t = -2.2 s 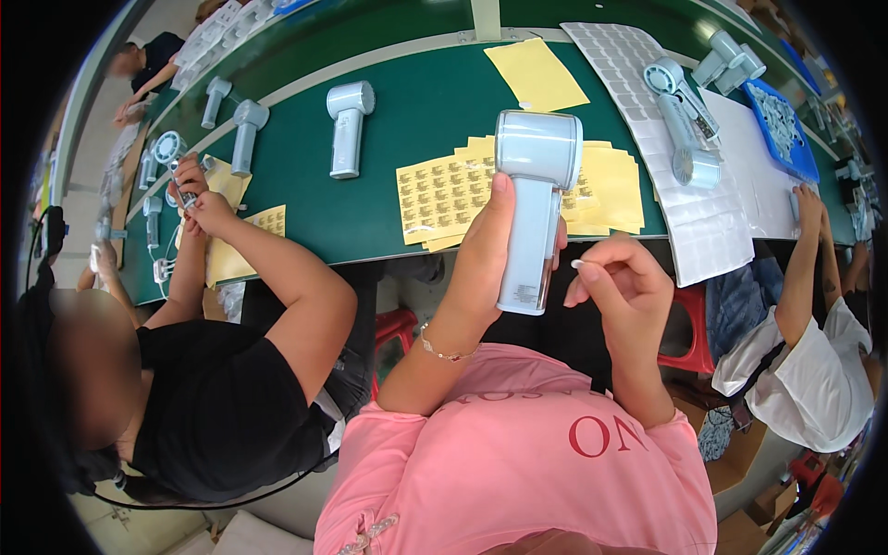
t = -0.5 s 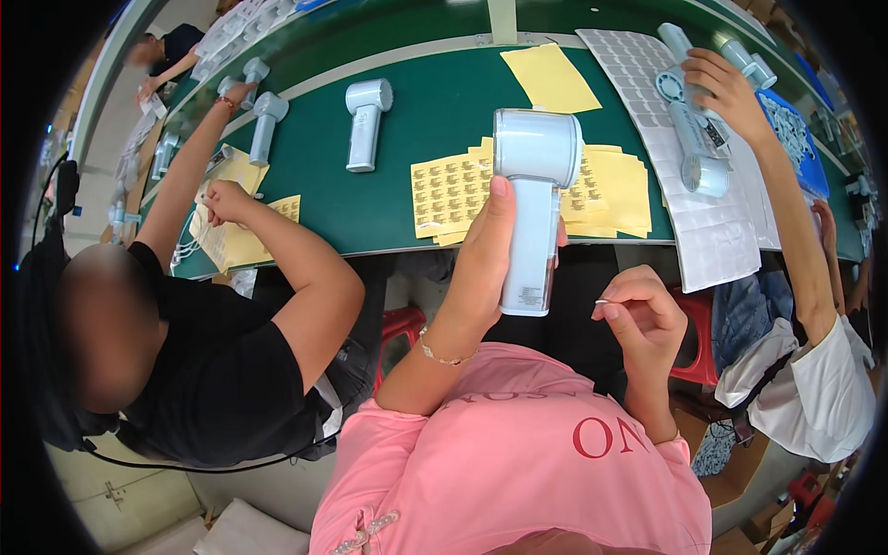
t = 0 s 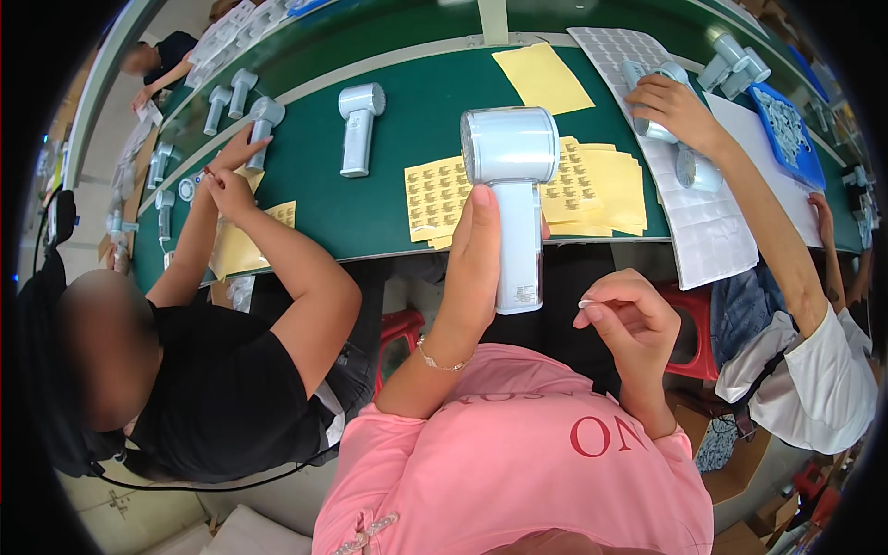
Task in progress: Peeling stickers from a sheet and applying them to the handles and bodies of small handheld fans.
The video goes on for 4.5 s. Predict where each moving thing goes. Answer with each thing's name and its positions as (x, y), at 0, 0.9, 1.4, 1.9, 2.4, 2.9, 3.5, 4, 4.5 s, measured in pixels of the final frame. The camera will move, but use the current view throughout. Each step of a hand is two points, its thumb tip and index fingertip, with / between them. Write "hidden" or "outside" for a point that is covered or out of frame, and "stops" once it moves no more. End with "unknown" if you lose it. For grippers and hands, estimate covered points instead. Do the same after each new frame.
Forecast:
light blue handheld fan: (513, 201) (392, 112) (402, 103) (397, 110) stops
light blue handheld fan: hidden (652, 107) (652, 107) (652, 107) (631, 69) (521, 131) (556, 176) (560, 176) (551, 162)
left hand: (468, 181)/(532, 189) (405, 93)/(409, 104) (403, 96)/(384, 97) (545, 71)/(558, 51) (630, 76)/(633, 75) (501, 115)/(544, 130) (554, 171)/(546, 186) (559, 168)/(542, 189) (515, 142)/(578, 160)
right hand: (588, 308)/(589, 295) (631, 279)/(634, 272) (646, 279)/(648, 271) (672, 289)/(674, 282) (694, 290)/(698, 286) (627, 238)/(627, 235) (584, 208)/(587, 204) (584, 212)/(586, 207) (586, 252)/(584, 242)

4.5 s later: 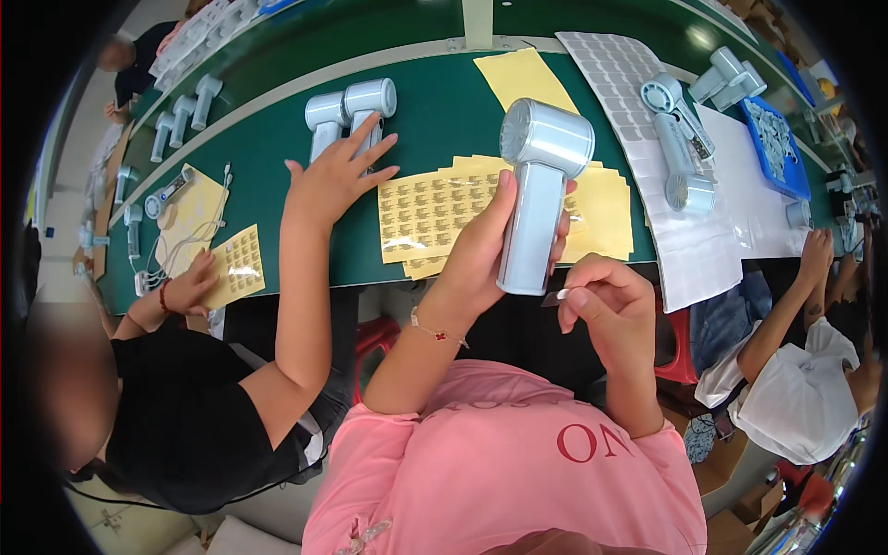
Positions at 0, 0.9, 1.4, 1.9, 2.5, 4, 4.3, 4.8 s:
light blue handheld fan: (538, 190) (537, 204) (522, 211) (497, 80) (464, 113) stops
light blue handheld fan: (683, 169) (683, 169) (683, 169) (683, 169) (683, 169) (552, 164) (548, 165) (545, 165)
small printed sticker: (561, 294) (533, 299) (518, 305) hidden hidden hidden hidden hidden
left hand: (499, 168)/(567, 186) (487, 179)/(574, 192) (475, 186)/(562, 195) (491, 102)/(477, 95) (635, 118)/(671, 115) (541, 186)/(523, 200) stops
right hand: (574, 291)/(572, 280) (549, 299)/(548, 285) (588, 288)/(592, 282) (618, 255)/(619, 255) (675, 294)/(680, 295) (563, 218)/(566, 214) (570, 212)/(573, 207) (558, 208)/(563, 208)

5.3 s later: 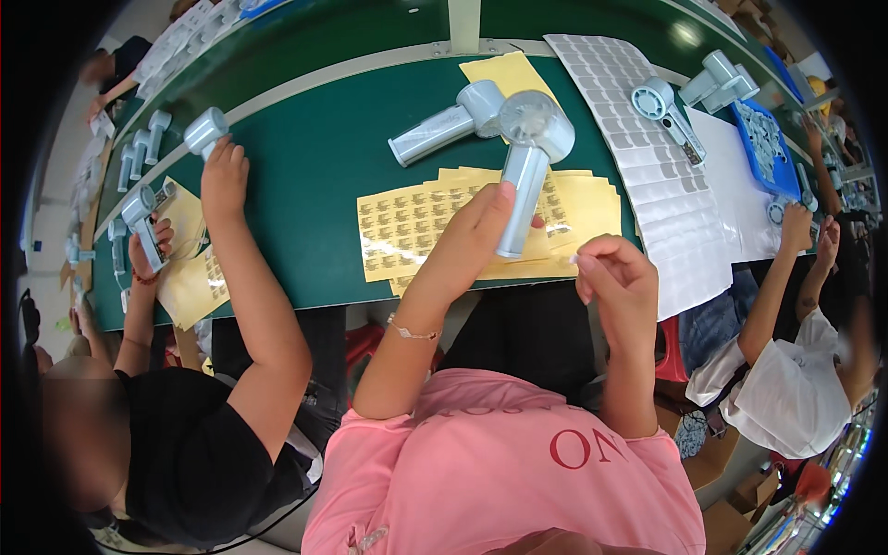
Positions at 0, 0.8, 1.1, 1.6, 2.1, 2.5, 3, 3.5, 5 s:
light blue handheld fan: (529, 166) (542, 189) (544, 192) (541, 195) (537, 192) (525, 134) stops
light blue handheld fan: (669, 117) (669, 117) (669, 117) (669, 117) (669, 117) (669, 117) (669, 117) (694, 146) (505, 206)
small printed sticker: (572, 259) (541, 286) (542, 288) (536, 286) hidden hidden hidden hidden hidden
left hand: (506, 182)/(527, 201) (487, 205)/(566, 209) (489, 207)/(568, 212) (488, 213)/(562, 218) (485, 209)/(548, 210) (504, 157)/(492, 122) (573, 125)/(570, 98) (670, 152)/(699, 136) (515, 205)/(491, 208)
right hand: (576, 260)/(576, 253) (559, 283)/(559, 271) (558, 287)/(559, 275) (551, 289)/(553, 280) (542, 322)/(552, 319) (665, 276)/(663, 272) (679, 288)/(680, 287) (731, 282)/(731, 281) (540, 224)/(541, 217)

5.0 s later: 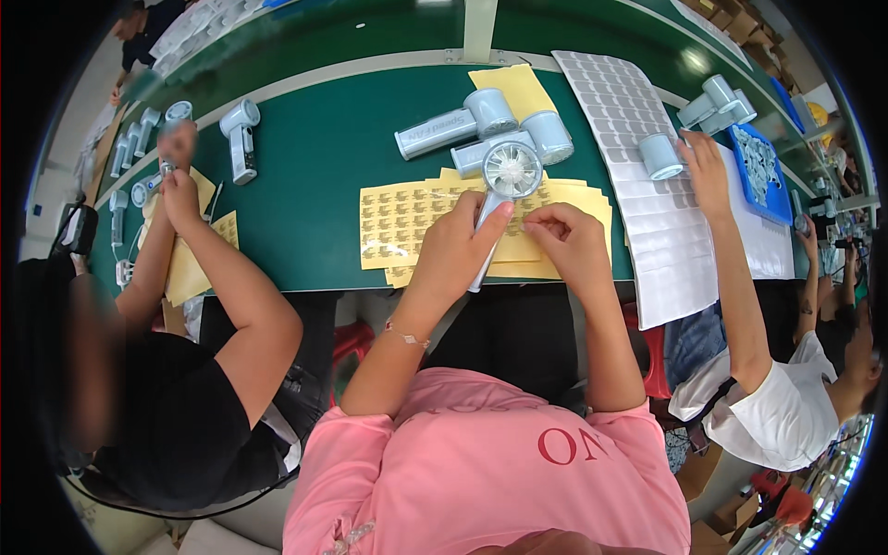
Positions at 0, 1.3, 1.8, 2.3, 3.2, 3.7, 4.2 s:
light blue handheld fan: (499, 205) (507, 216) (505, 224) (502, 225) (307, 117) (293, 158) (293, 158)
left hand: (509, 205)/(485, 208) (468, 188)/(540, 210) (466, 193)/(542, 213) (459, 199)/(537, 215) (327, 125)/(291, 133) (564, 122)/(553, 63) (647, 182)/(651, 131)
right hand: (531, 227)/(533, 220) (525, 300)/(521, 290) (520, 307)/(516, 295) (517, 306)/(515, 295) (597, 270)/(598, 270) (645, 300)/(646, 298) (719, 277)/(714, 276)

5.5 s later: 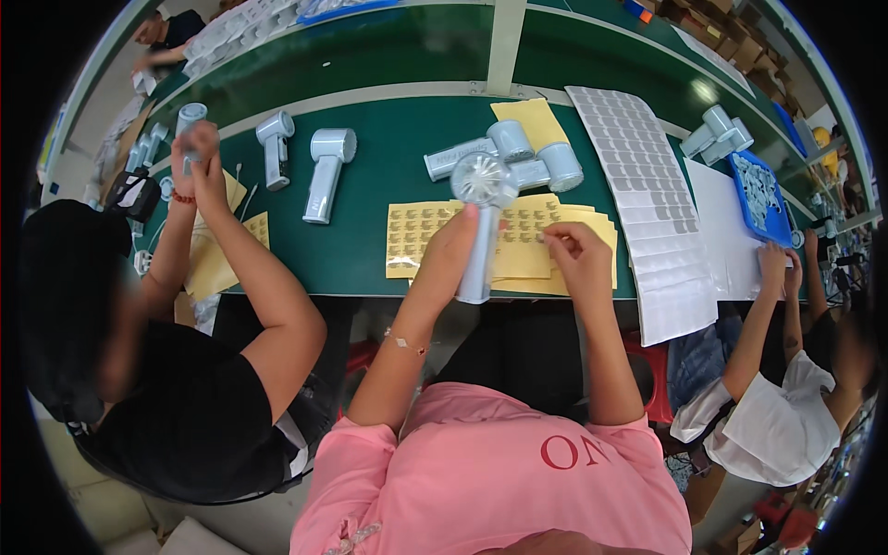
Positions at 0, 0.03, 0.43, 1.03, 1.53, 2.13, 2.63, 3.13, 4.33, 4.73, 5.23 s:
light blue handheld fan: (481, 219) (486, 219) (520, 226) (518, 223) (521, 224) (515, 216) (518, 227) (520, 231) (498, 234) (385, 138) (376, 155)
small printed sticker: hidden hidden hidden hidden hidden (543, 256) (521, 307) (517, 310) hidden hidden hidden
left hand: (463, 203)/(496, 222) (473, 202)/(502, 223) (515, 211)/(520, 243) (513, 206)/(519, 239) (516, 208)/(520, 241) (508, 196)/(522, 226) (478, 194)/(554, 220) (479, 199)/(555, 223) (455, 207)/(533, 224) (399, 144)/(367, 148) (445, 163)/(427, 135)
right hand: (544, 242)/(547, 235) (546, 238)/(549, 230) (550, 237)/(553, 233) (550, 250)/(552, 246) (550, 237)/(554, 234) (557, 258)/(558, 253) (536, 306)/(532, 295) (533, 310)/(530, 298) (522, 314)/(529, 318) (596, 276)/(599, 273) (530, 234)/(534, 228)

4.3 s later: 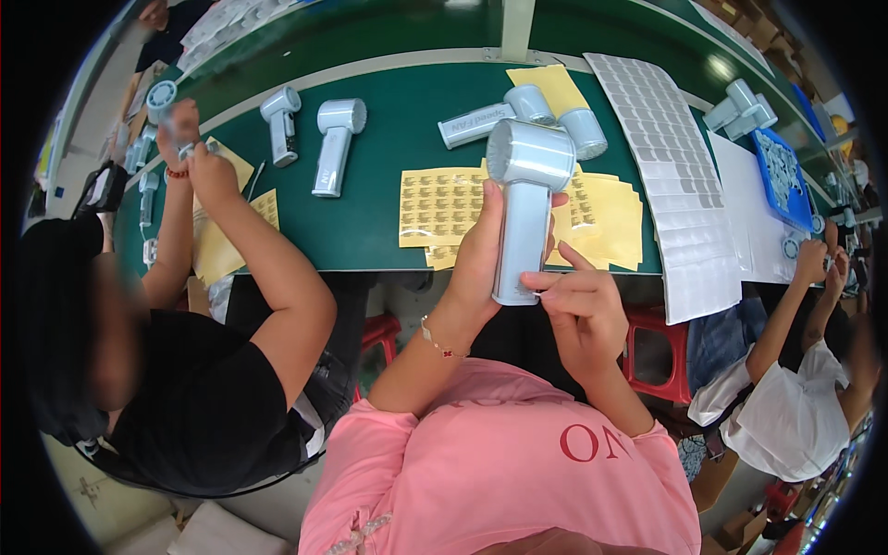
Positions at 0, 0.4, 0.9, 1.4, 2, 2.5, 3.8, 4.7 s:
light blue handheld fan: (493, 118) (493, 118) (493, 118) (503, 114) (497, 119) (557, 166) (538, 185) (531, 230)
light blue handheld fan: (526, 205) (401, 106) (391, 124) stops
left hand: (479, 176)/(561, 195) (416, 113)/(382, 117) (465, 131)/(445, 102) (495, 131)/(480, 105) (464, 112)/(513, 124) (517, 160)/(569, 169) (512, 182)/(553, 184) (526, 213)/(549, 221)
right hand: (550, 291)/(558, 296) (625, 252)/(628, 249) (556, 206)/(560, 200) (567, 209)/(579, 199) (708, 212)/(703, 197) (709, 211)/(705, 198) (721, 231)/(724, 228) (552, 355)/(554, 346)

